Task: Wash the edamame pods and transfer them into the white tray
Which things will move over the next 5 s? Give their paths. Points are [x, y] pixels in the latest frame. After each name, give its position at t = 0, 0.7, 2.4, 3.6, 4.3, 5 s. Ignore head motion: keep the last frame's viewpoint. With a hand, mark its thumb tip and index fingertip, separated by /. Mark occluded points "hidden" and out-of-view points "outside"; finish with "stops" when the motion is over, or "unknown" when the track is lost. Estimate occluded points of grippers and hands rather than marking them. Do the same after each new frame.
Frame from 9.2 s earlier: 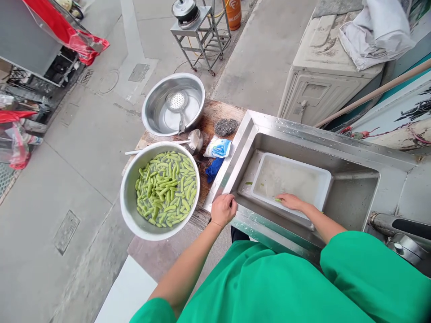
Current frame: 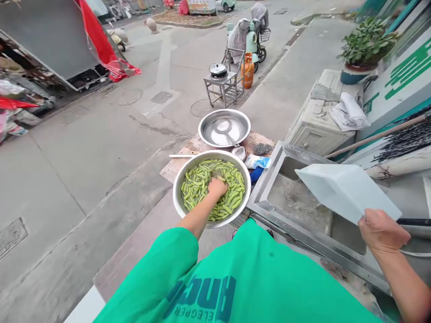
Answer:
white plastic tray: [345, 190] [318, 198] [304, 195] [299, 200] stops
pile of green edamame pods: [213, 189] [215, 188] [231, 185] [212, 189] stops
single green edamame pod: hidden hidden [338, 210] [292, 193] stops
left hand: [227, 185]/[220, 179] [219, 191]/[219, 187] [326, 215]/[318, 211] [200, 183]/[190, 178] [197, 180]/[195, 175] [203, 183]/[206, 181]
right hand: [366, 220]/[371, 226] [348, 215]/[344, 213] [355, 206]/[351, 199] [214, 182]/[223, 172] [221, 182]/[225, 166] [220, 178]/[220, 175]

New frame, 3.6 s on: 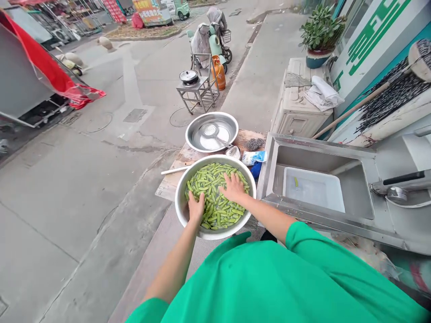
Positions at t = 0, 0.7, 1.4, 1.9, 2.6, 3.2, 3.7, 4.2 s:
left hand: [202, 192]/[190, 190] [199, 190]/[195, 186] [206, 191]/[208, 189] [204, 178]/[206, 181] [214, 187]/[213, 181] [221, 200]/[217, 189] [213, 185]/[210, 182] [210, 181]/[208, 178]
right hand: [217, 187]/[223, 175] [224, 186]/[223, 169] [223, 181]/[220, 179] [208, 177]/[210, 185] [217, 189]/[214, 181] [222, 199]/[218, 191] [221, 188]/[223, 180] [217, 182]/[219, 179]

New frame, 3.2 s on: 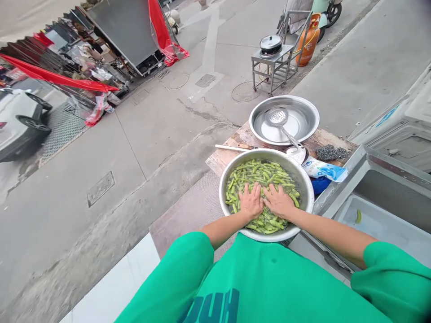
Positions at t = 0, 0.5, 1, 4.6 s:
left hand: [264, 200]/[263, 186] [262, 182]/[258, 176] [260, 176]/[257, 171] [253, 182]/[241, 180]
right hand: [264, 200]/[262, 189] [268, 188]/[272, 180] [266, 181]/[268, 177] [276, 183]/[285, 188]

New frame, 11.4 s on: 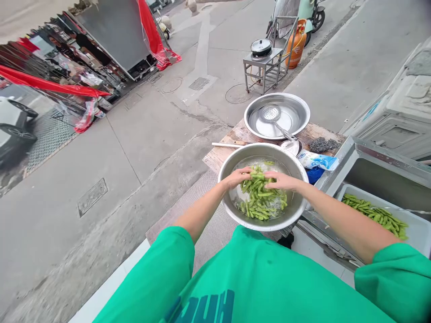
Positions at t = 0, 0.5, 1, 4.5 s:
pile of green edamame pods: [261, 193] [259, 197] [258, 202] [423, 232]
left hand: [254, 176]/[257, 172] [258, 182]/[253, 177] [256, 178]/[256, 177] [298, 166]/[297, 164]
right hand: [262, 183]/[258, 179] [259, 184]/[264, 176] [258, 180]/[263, 180] [347, 175]/[335, 170]

